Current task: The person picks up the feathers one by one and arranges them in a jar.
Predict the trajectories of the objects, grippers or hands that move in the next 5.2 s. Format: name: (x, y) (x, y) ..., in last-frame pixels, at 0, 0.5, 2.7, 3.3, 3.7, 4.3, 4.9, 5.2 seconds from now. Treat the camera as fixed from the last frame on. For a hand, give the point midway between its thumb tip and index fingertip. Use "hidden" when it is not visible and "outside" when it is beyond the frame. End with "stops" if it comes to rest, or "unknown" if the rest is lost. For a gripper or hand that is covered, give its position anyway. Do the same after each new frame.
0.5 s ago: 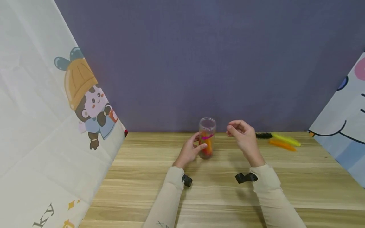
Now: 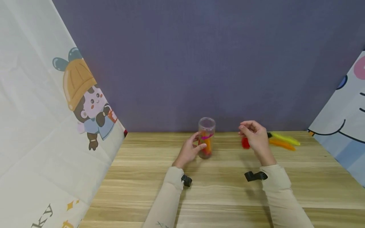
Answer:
orange feather: (282, 144) (282, 144) hidden (274, 134) (268, 129) (252, 120) (240, 117) (235, 116)
right hand: (242, 126) (261, 125) unknown

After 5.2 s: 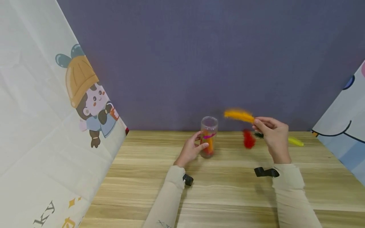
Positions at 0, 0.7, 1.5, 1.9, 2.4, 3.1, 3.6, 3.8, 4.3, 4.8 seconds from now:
orange feather: (239, 115) (228, 119) (220, 117) (216, 120) (211, 125) (209, 130) stops
right hand: (258, 120) (246, 119) (236, 114) (230, 115) (223, 118) (227, 123) (234, 126) (240, 128) (263, 131) (283, 134)

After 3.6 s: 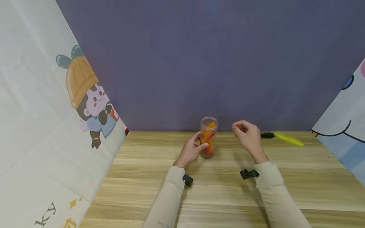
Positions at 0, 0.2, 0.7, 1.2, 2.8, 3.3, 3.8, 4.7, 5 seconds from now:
yellow feather: (289, 139) (289, 139) (289, 139) (289, 139) (292, 138) hidden hidden (292, 128) (289, 126)
right hand: (235, 126) (240, 128) (263, 131) (283, 134) (304, 146) unknown

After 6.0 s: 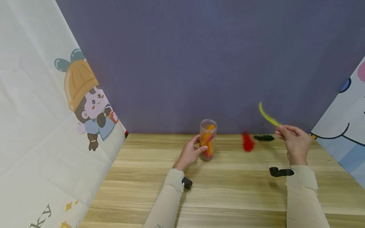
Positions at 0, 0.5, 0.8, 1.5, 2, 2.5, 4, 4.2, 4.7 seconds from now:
yellow feather: (267, 117) (260, 118) (256, 119) (245, 119) (238, 120) (231, 120) (213, 127) stops
right hand: (283, 125) (277, 123) (273, 122) (263, 121) (256, 122) (250, 122) (227, 126) (223, 126) (222, 126)

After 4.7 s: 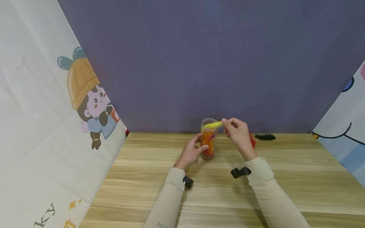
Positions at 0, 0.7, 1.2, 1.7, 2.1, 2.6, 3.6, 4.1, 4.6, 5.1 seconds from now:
yellow feather: (213, 125) (212, 127) (209, 133) stops
right hand: (225, 123) (224, 120) (219, 121) (216, 124) (221, 122) (236, 124) (255, 150) (253, 153) (257, 151) (267, 145)

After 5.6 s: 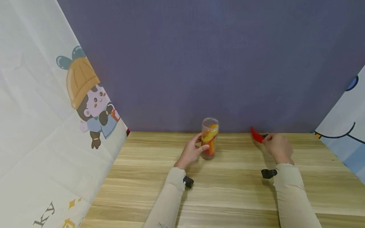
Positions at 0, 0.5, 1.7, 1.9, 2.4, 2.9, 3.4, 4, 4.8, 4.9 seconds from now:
red feather: (256, 136) (255, 134) (250, 128) (250, 128) (248, 128) (246, 127) (244, 125) (241, 123) (235, 117) (234, 117)
right hand: (269, 143) (269, 141) (270, 134) (270, 132) (268, 128) (267, 127) (266, 126) (263, 125) (257, 119) (256, 118)

